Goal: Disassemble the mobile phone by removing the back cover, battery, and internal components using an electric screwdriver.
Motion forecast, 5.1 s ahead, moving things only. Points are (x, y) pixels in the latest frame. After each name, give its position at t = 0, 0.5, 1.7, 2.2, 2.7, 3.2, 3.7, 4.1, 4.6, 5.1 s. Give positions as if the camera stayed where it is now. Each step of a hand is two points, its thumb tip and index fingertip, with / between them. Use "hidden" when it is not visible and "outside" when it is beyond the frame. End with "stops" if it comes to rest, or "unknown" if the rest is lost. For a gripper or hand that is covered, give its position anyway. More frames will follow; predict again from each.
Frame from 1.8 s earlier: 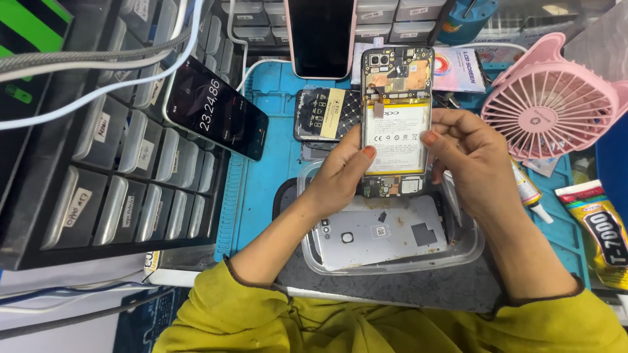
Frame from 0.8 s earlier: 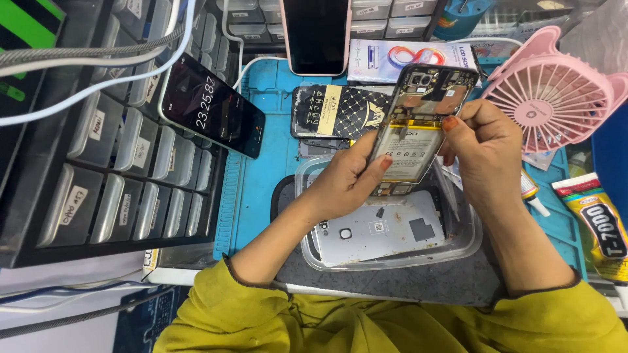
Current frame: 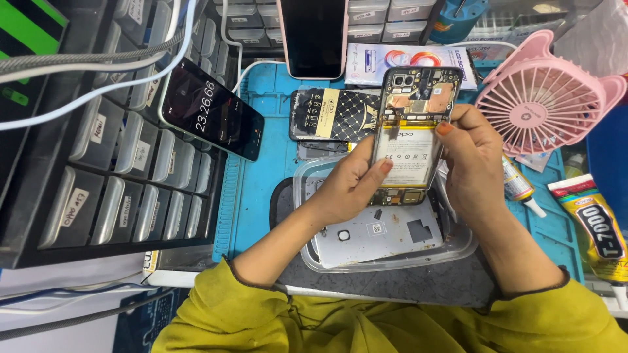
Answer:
opened phone with exposed battery: (414, 135) (422, 145) (422, 135) (435, 138) (422, 156) (399, 167) (388, 156) stops
left hand: (391, 162)/(406, 140) (398, 172)/(412, 149) (394, 168)/(405, 143) (398, 184)/(406, 154) (388, 160)/(412, 169) (396, 214)/(422, 157) (413, 195)/(366, 119) (417, 200)/(362, 118) (416, 204)/(357, 125) (418, 205)/(356, 125)
right hand: (437, 120)/(434, 119) (439, 124)/(442, 123) (442, 131)/(441, 119) (390, 177)/(500, 91) (447, 127)/(457, 118) (428, 141)/(473, 84) (411, 166)/(405, 145) (417, 167)/(410, 153) (413, 173)/(411, 157) (416, 172)/(411, 153)

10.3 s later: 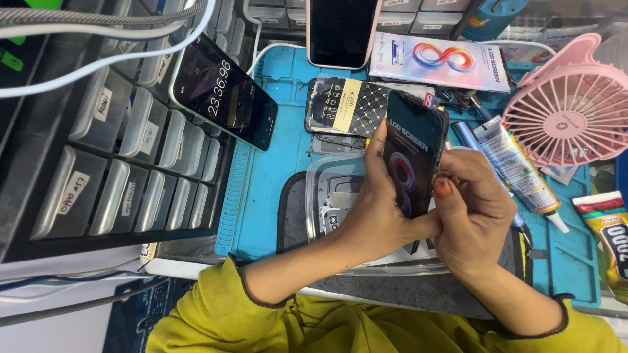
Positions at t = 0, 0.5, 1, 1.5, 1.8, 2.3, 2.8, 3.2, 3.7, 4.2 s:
opened phone with exposed battery: (414, 157) (417, 145) (410, 135) (402, 120) (404, 113) (406, 112) (398, 100) (366, 130) (353, 138) (318, 117)
left hand: (447, 212)/(379, 122) (451, 219)/(373, 112) (387, 131)/(394, 120) (378, 125)/(374, 128) (379, 124)/(386, 106) (380, 124)/(366, 142) (416, 172)/(347, 60) (407, 171)/(402, 94) (330, 91)/(372, 98) (272, 73)/(332, 75)
right hand: (446, 182)/(441, 162) (447, 162)/(455, 140) (428, 180)/(435, 94) (407, 204)/(436, 88) (401, 194)/(444, 86) (402, 193)/(455, 89) (402, 178)/(445, 104) (387, 200)/(382, 167) (419, 180)/(443, 142) (410, 230)/(399, 226)

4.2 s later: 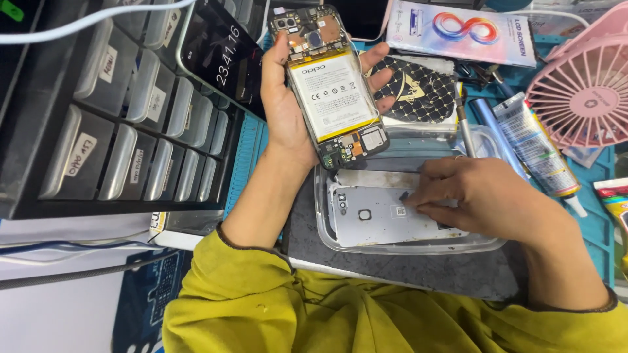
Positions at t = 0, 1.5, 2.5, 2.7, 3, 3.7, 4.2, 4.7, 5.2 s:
opened phone with exposed battery: (329, 88) (301, 102) (357, 90) (381, 77) (383, 79) (385, 83) (382, 78) (383, 78) (434, 93)
phone back cover with grey inner side: (392, 214) (397, 207) (449, 206) (448, 207) (447, 207) (493, 112) (470, 110) (515, 216) (535, 220)
stained metal plate with black top: hidden hidden (423, 243) (423, 244) (421, 245) (437, 150) (420, 158) (449, 192) (462, 206)
left hand: (280, 37)/(345, 40) (276, 35)/(356, 36) (330, 54)/(361, 62) (368, 70)/(377, 71) (373, 79)/(380, 75) (353, 77)/(385, 94) (350, 72)/(387, 97) (350, 85)/(390, 96) (363, 99)/(392, 108)
right hand: (420, 211)/(409, 207) (420, 242)/(408, 171) (476, 207)/(465, 178) (471, 205)/(461, 182) (469, 207)/(461, 183) (525, 126)/(538, 119) (504, 124)/(505, 114) (540, 192)/(554, 176) (543, 188)/(565, 179)

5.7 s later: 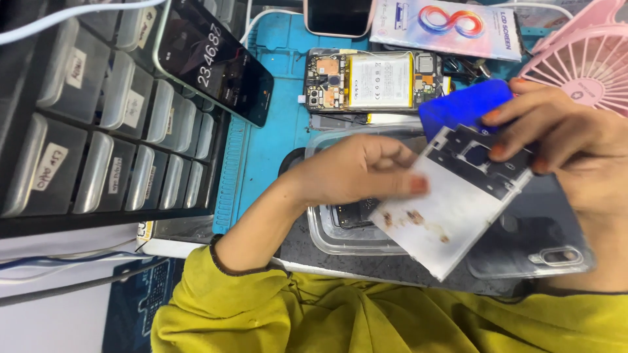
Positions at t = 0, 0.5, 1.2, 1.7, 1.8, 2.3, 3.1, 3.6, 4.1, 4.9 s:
phone back cover with grey inner side: (525, 211) (457, 154) (399, 205) stops
stained metal plate with black top: (453, 199) (390, 60) (392, 62) (374, 61) (372, 49) (370, 54) (358, 39) stops
blue electric screwdriver: (477, 116) (477, 116) (482, 142) (585, 70) (586, 76) (557, 126) (523, 88) (457, 107) (457, 107) (430, 123)
left hand: (421, 188)/(425, 183) (349, 77)/(336, 92) (356, 84)/(376, 65) (346, 71)/(352, 48) (346, 67)/(348, 56) (375, 86)/(367, 72) (355, 80)/(354, 63) (359, 83)/(357, 73) (358, 82)/(350, 68) (358, 81)/(350, 65)
right hand: (526, 190)/(546, 169) (462, 159)/(453, 138) (489, 176)/(495, 147) outside/(604, 81) (599, 108)/(599, 71) (619, 95)/(571, 93) (482, 171)/(532, 45) (456, 133)/(463, 83) (456, 130)/(461, 83) (435, 141)/(432, 100)

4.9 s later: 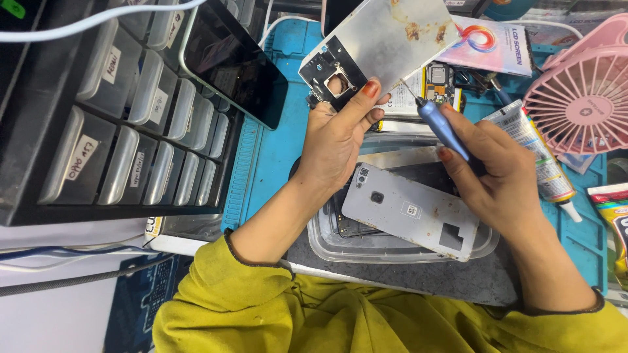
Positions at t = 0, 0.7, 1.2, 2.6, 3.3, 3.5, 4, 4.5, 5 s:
stained metal plate with black top: (379, 49) (381, 49) (400, 91) (385, 102) (387, 106) (389, 112) stops
blue electric screwdriver: (444, 132) (448, 130) (488, 106) (482, 130) (485, 126) (502, 116) stops
left hand: (374, 89)/(367, 72) (376, 89)/(371, 70) (387, 109)/(376, 122) (377, 83)/(375, 79) (381, 88)/(381, 77) (386, 93)/(387, 84) (383, 91)/(381, 88) (383, 92)/(368, 103) (383, 95)/(387, 81)
right hand: (446, 150)/(445, 110) (446, 149)/(448, 111) (491, 130)/(498, 86) (488, 132)/(485, 115) (491, 129)/(490, 108) (506, 121)/(513, 102) stops

